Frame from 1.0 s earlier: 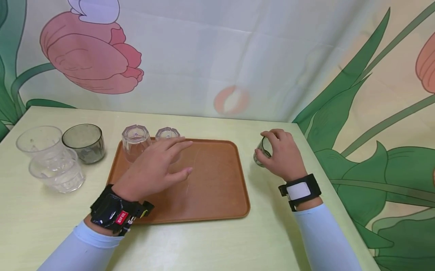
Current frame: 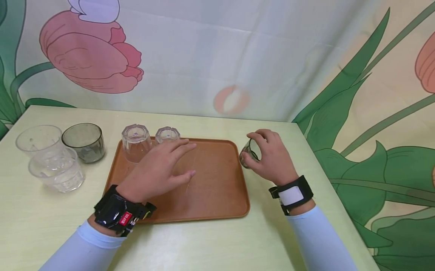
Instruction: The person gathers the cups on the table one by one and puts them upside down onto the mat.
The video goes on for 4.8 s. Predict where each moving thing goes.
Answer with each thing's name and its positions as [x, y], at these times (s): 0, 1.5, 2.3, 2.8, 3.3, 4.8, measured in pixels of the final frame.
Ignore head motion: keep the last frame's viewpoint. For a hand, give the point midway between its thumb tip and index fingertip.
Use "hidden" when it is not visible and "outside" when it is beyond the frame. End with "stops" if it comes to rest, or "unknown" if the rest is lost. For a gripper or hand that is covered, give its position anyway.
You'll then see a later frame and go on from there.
small smoky gray glass: [250, 154] [228, 155] [215, 157] [211, 157] [208, 156] [204, 154]
right hand: [239, 144] [220, 145] [210, 148] [206, 148] [207, 145] [209, 152]

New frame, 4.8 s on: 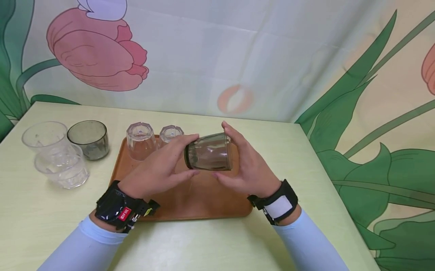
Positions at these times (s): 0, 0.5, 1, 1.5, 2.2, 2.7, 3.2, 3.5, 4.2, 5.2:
small smoky gray glass: [209, 153] [209, 154] [211, 153] [209, 154] [205, 154] [203, 155] [200, 158] [200, 159] [197, 158] [195, 155]
right hand: [214, 151] [214, 156] [216, 155] [213, 155] [210, 154] [207, 155] [202, 158] [202, 160] [219, 156] [233, 170]

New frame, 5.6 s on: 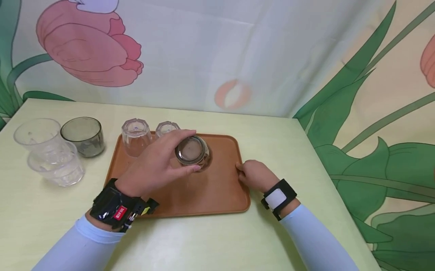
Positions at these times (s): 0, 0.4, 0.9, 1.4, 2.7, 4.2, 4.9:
small smoky gray glass: [193, 152] [192, 151] [196, 145] [199, 142] [203, 139] [200, 142] [200, 142]
left hand: [195, 149] [193, 148] [198, 139] [200, 138] [206, 134] [202, 135] [202, 135]

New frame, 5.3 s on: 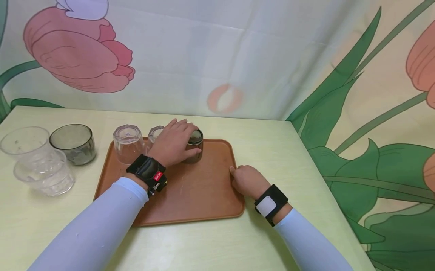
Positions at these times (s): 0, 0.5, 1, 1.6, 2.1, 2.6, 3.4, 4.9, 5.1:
left hand: [196, 139] [192, 139] [185, 140] [179, 140] [177, 141] [171, 139] [166, 136] [101, 139] [97, 140]
right hand: [225, 168] [225, 168] [225, 166] [206, 143] [198, 141] [197, 145] stops

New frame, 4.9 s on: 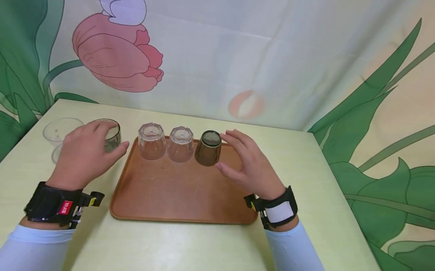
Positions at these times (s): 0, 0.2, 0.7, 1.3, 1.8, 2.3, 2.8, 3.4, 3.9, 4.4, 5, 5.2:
clear faceted plastic cup: [72, 160] [72, 160] [72, 160] [72, 160] [72, 160] [79, 162] [79, 163] [80, 163] [81, 163] [86, 161] [99, 155] [106, 154]
left hand: [128, 135] [124, 135] [112, 137] [105, 142] [101, 145] [100, 148] [101, 149] [101, 149] [103, 149] [104, 148] [113, 143] [117, 141]

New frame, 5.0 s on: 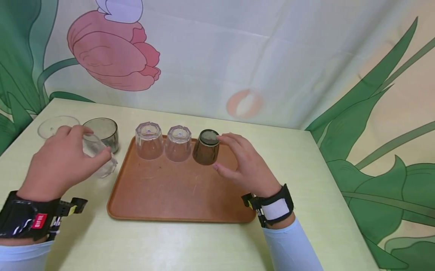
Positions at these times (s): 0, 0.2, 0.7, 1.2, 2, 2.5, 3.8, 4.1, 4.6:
clear faceted plastic cup: [95, 155] [103, 154] [122, 153] [141, 151] [165, 152] [175, 153] [190, 159] stops
left hand: [110, 142] [114, 140] [128, 137] [143, 138] [162, 139] [172, 141] [187, 150] stops
right hand: [211, 150] [210, 151] [210, 151] [209, 151] [208, 152] [205, 155] [195, 162] stops

